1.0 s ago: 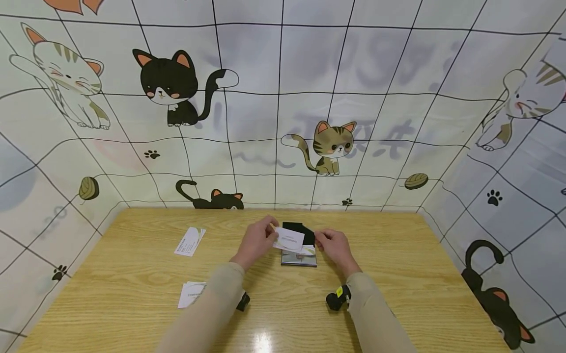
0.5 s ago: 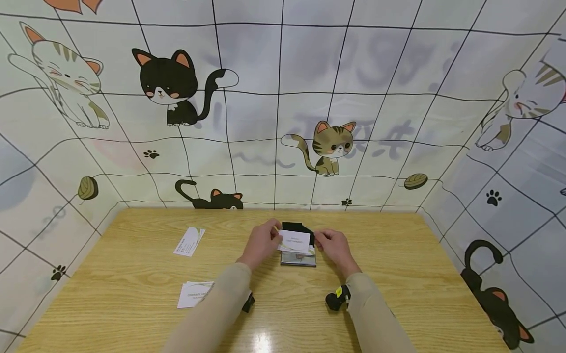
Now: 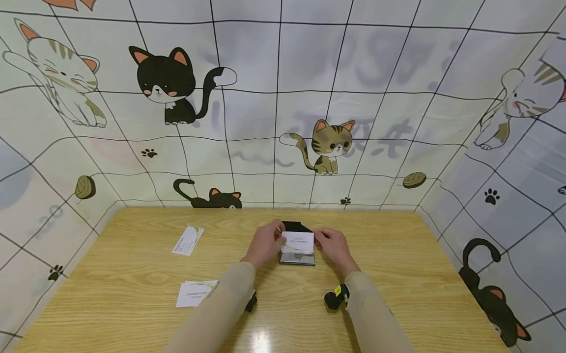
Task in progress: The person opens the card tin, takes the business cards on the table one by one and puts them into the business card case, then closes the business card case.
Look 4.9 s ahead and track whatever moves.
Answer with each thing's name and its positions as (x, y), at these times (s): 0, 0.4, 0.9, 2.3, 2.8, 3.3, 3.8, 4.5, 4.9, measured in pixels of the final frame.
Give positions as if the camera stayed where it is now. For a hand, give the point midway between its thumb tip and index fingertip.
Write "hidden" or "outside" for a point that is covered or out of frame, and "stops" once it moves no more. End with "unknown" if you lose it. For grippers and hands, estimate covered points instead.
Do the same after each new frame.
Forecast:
left hand: (288, 237) (288, 241) (288, 247) (252, 253) (217, 267) (196, 285) (189, 296) (185, 289) (189, 283)

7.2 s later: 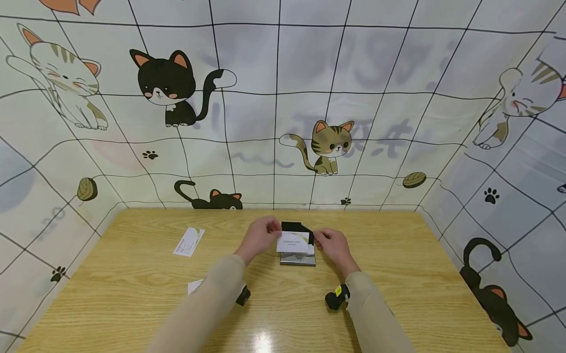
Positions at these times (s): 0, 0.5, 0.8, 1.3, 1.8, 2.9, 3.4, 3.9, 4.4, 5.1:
white business card: (194, 286) (194, 286) (194, 286) (194, 286) (194, 286) (194, 286) (194, 286) (194, 286) (194, 286) (209, 290)
left hand: (284, 233) (287, 235) (288, 235) (288, 237) (288, 244) (287, 247) (268, 249) (235, 262) (212, 276) (197, 295)

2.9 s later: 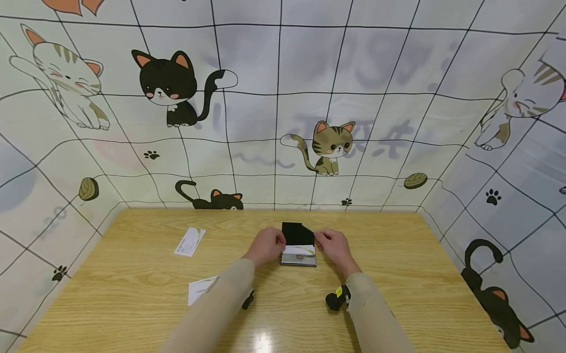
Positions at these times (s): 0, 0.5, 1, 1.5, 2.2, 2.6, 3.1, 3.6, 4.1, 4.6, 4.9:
white business card: (200, 289) (200, 289) (200, 289) (200, 289) (209, 289) (209, 288) (216, 288) (237, 276) (257, 262) (276, 250) (285, 246)
left hand: (287, 247) (268, 249) (236, 262) (213, 276) (198, 295) (199, 294) (206, 277) (227, 263) (247, 253) (266, 242) (275, 239)

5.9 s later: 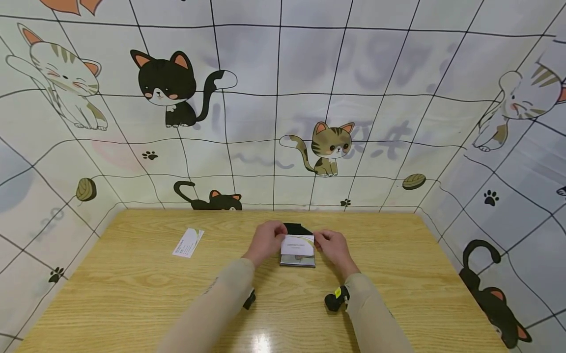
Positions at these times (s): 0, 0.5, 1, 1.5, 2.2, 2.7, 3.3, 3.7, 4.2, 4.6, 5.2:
left hand: (288, 236) (289, 235) (289, 238) (287, 244) (288, 248) (284, 246) (245, 238) (211, 237) (187, 247) stops

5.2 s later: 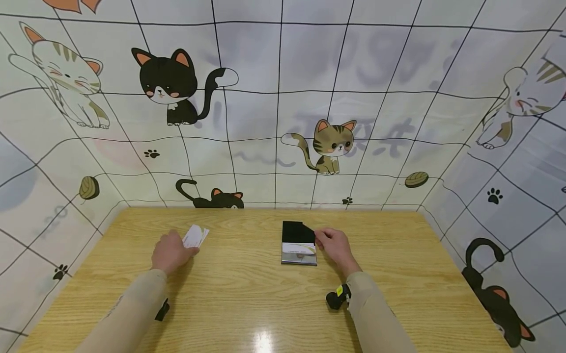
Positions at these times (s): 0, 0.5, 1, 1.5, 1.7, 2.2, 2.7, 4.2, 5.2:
white business card: (195, 237) (203, 237) (222, 234) (242, 234) (253, 233) (278, 232) (290, 237) (299, 244) (300, 249)
left hand: (191, 248) (192, 238) (210, 232) (233, 229) (244, 228) (269, 226) (284, 230) (291, 237) (291, 247)

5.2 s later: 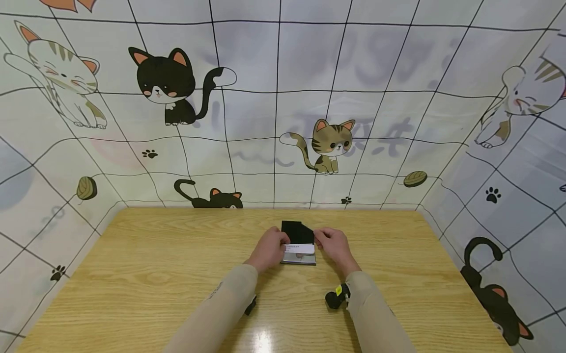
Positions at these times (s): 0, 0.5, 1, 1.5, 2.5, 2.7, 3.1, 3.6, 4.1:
left hand: (290, 247) (288, 247) (281, 229) (286, 223) (286, 226) (286, 229) (286, 235) (289, 247) (289, 257)
right hand: (318, 235) (318, 236) (318, 236) (318, 236) (317, 237) (318, 238) (319, 242) (317, 243) (317, 247)

